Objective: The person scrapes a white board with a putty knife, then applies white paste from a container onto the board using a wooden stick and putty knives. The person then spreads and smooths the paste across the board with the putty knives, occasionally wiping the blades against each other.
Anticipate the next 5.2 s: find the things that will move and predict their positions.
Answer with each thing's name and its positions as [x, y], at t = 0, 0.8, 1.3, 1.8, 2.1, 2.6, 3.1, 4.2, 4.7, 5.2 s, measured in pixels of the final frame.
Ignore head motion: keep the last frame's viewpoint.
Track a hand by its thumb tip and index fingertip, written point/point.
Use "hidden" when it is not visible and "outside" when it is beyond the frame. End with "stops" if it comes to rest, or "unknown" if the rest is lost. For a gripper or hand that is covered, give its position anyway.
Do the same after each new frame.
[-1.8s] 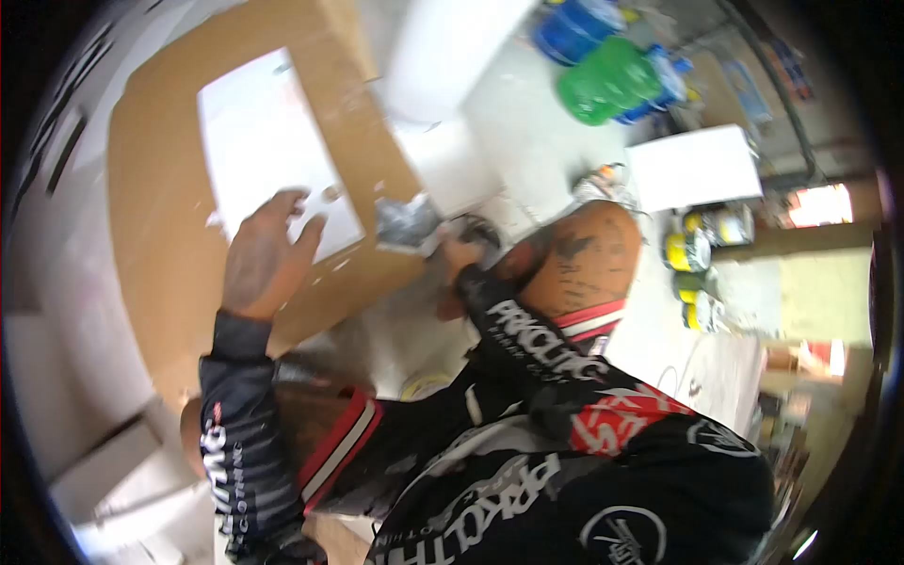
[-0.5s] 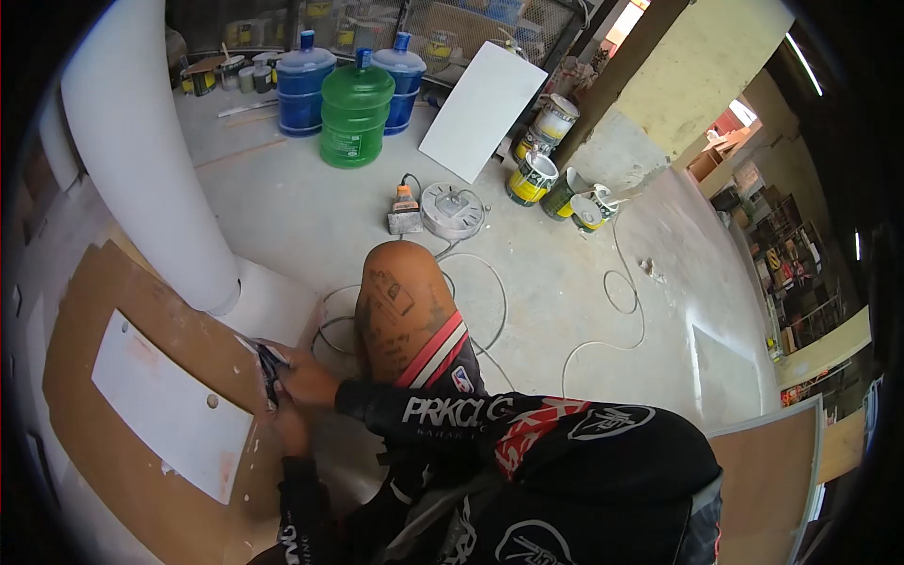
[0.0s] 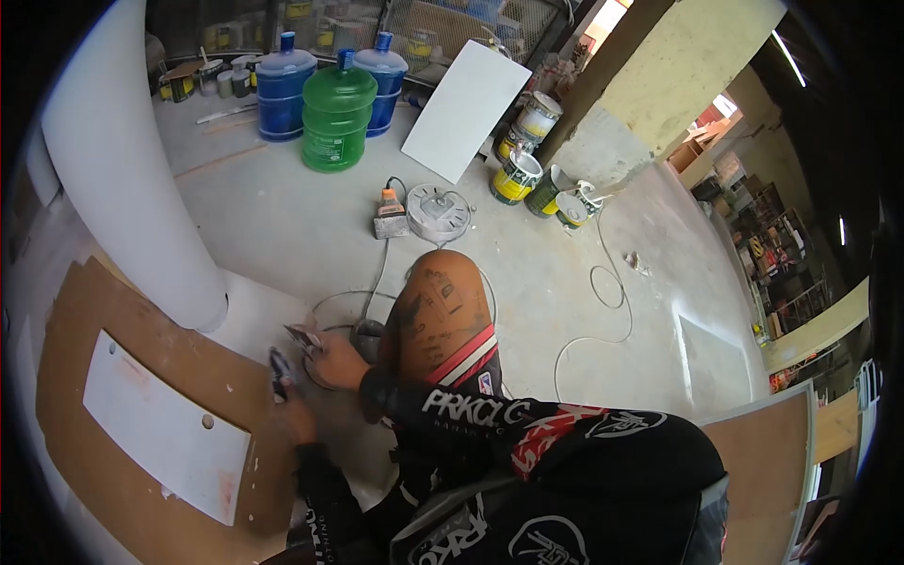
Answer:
wide metal putty knife: [281, 373] [286, 383] [316, 360] [290, 393] [296, 393] [288, 382] [289, 377] [292, 370] [281, 367] [288, 366]
wide metal putty knife: [305, 340] [290, 361] [321, 326] [326, 326] [301, 372] [295, 370] [283, 356] [297, 348] [289, 353] [297, 348]
left hand: [287, 377]/[278, 389] [289, 386]/[271, 389] [326, 377]/[312, 354] [277, 389]/[287, 388] [285, 401]/[292, 408] [298, 383]/[285, 378] [299, 392]/[283, 387] [301, 387]/[293, 376] [293, 373]/[278, 358] [293, 384]/[282, 368]
right hand: [312, 360]/[297, 340] [310, 372]/[291, 356] [330, 333]/[330, 345] [339, 340]/[335, 323] [313, 385]/[302, 373] [302, 383]/[288, 359] [303, 381]/[290, 374] [311, 366]/[279, 352] [302, 371]/[269, 342] [309, 366]/[281, 332]

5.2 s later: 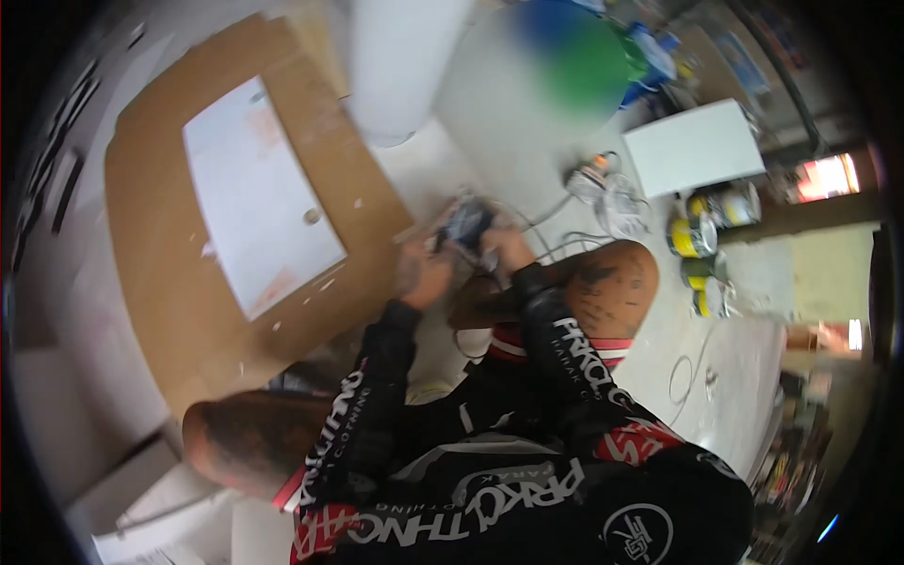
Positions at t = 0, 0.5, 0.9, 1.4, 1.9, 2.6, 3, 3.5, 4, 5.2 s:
wide metal putty knife: [452, 229] [435, 236] [486, 238] [430, 249] [432, 231] [436, 233] [427, 239] [449, 236] [450, 248] [431, 233]
wide metal putty knife: [473, 220] [450, 229] [508, 209] [510, 260] [479, 243] [446, 228] [444, 237] [469, 221] [470, 223] [447, 226]
left hand: [444, 246]/[444, 226] [439, 240]/[435, 216] [467, 244]/[464, 215] [422, 221]/[430, 242] [431, 244]/[425, 228] [445, 240]/[447, 234] [435, 238]/[444, 228] [454, 243]/[455, 227] [455, 274]/[451, 223] [428, 253]/[432, 225]
right hand: [474, 244]/[467, 196] [463, 256]/[449, 217] [511, 217]/[505, 228] [512, 266]/[519, 245] [487, 250]/[482, 233] [450, 250]/[448, 223] [448, 256]/[438, 236] [471, 244]/[470, 235] [471, 241]/[474, 234] [457, 246]/[455, 219]

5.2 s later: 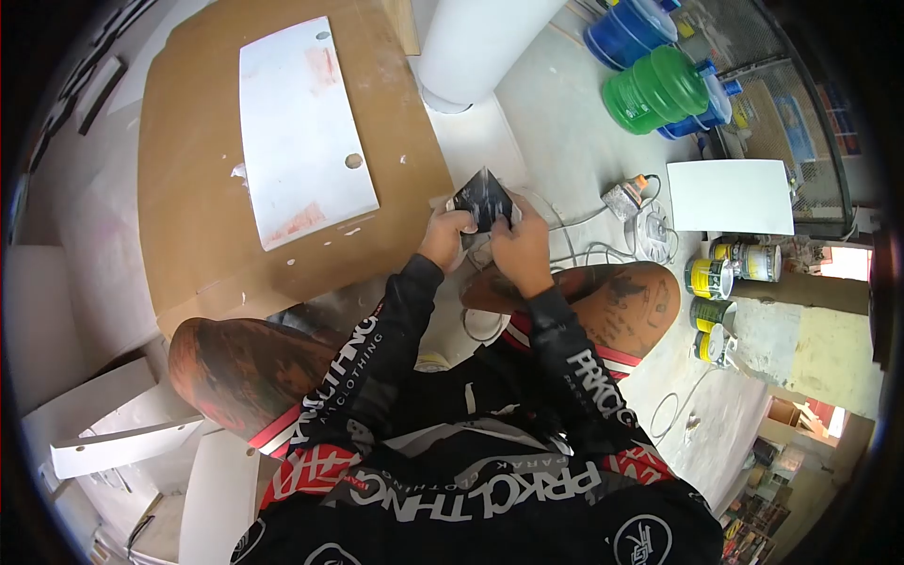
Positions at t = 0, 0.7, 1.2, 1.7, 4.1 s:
wide metal putty knife: [476, 202] [562, 242] [495, 212] [540, 219] hidden
wide metal putty knife: [493, 199] [567, 208] [581, 232] [568, 195] hidden
left hand: [469, 220]/[479, 194] [537, 259]/[562, 228] [492, 221]/[488, 211] [537, 236]/[548, 204] unknown
right hand: [499, 220]/[502, 195] [572, 216]/[568, 230] [591, 237]/[588, 231] [553, 230]/[561, 170] unknown

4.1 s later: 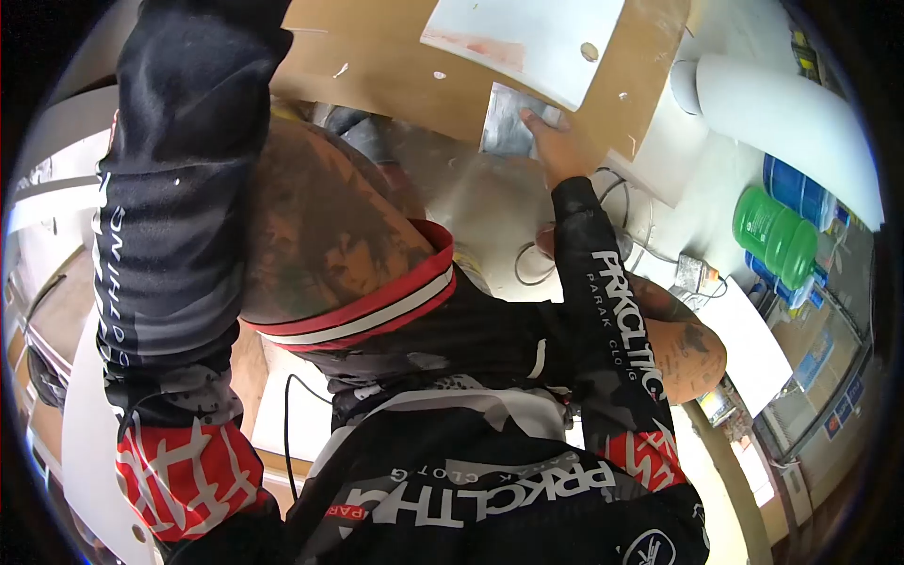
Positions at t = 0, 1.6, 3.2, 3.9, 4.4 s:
wide metal putty knife: hidden [527, 136] [667, 172] [573, 9] outside

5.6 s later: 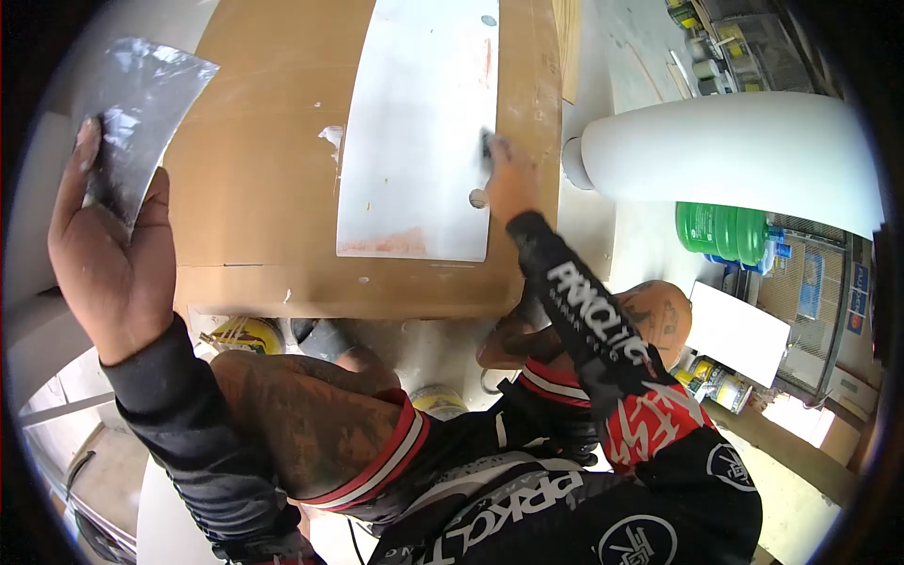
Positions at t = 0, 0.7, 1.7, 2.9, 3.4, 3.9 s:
wide metal putty knife: [144, 120] [179, 128] [490, 355] [96, 478] [200, 434] [222, 404]
wide metal putty knife: [489, 148] [510, 163] [593, 360] [255, 403] [271, 452] outside
flat wooden stick: [220, 340] [220, 340] [220, 340] [199, 385] [207, 424] [184, 529]
left hand: [107, 162]/[107, 122] [115, 143]/[139, 119] [503, 334]/[499, 318] [75, 485]/[82, 482] [174, 430]/[183, 422] [225, 409]/[216, 396]
right hand: [499, 173]/[493, 139] [510, 140]/[516, 151] [584, 378]/[598, 358] [193, 392]/[200, 370] [202, 440]/[197, 416] outside

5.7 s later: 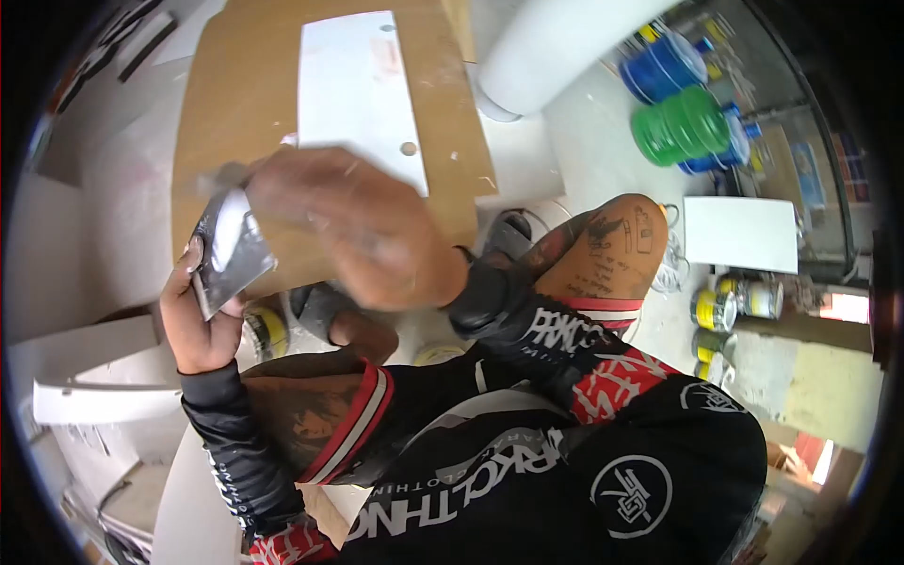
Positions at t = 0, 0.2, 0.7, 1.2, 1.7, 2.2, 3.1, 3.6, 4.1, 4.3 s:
wide metal putty knife: [232, 251] [228, 225] [241, 147] [88, 256] hidden hidden [108, 237] [132, 181] [154, 201] [163, 200]
wide metal putty knife: [226, 179] [272, 184] [287, 91] [310, 26] [315, 26] [318, 13] [310, 41] [301, 113] [303, 221] [314, 213]
left hand: [226, 277]/[203, 240] [226, 238]/[223, 201] [212, 128]/[228, 127] [100, 282]/[81, 281] [87, 244]/[90, 241] [82, 242]/[88, 234] [113, 263]/[93, 254] [110, 202]/[117, 190] [135, 212]/[143, 207] [143, 213]/[152, 207]
right hand: [309, 229]/[271, 203] [303, 258]/[260, 246] [348, 93]/[284, 94] [324, 18]/[308, 20] [324, 30]/[315, 27] [321, 14]/[312, 11] [319, 41]/[308, 44] [312, 114]/[303, 113] [313, 224]/[303, 213] [328, 217]/[312, 209]

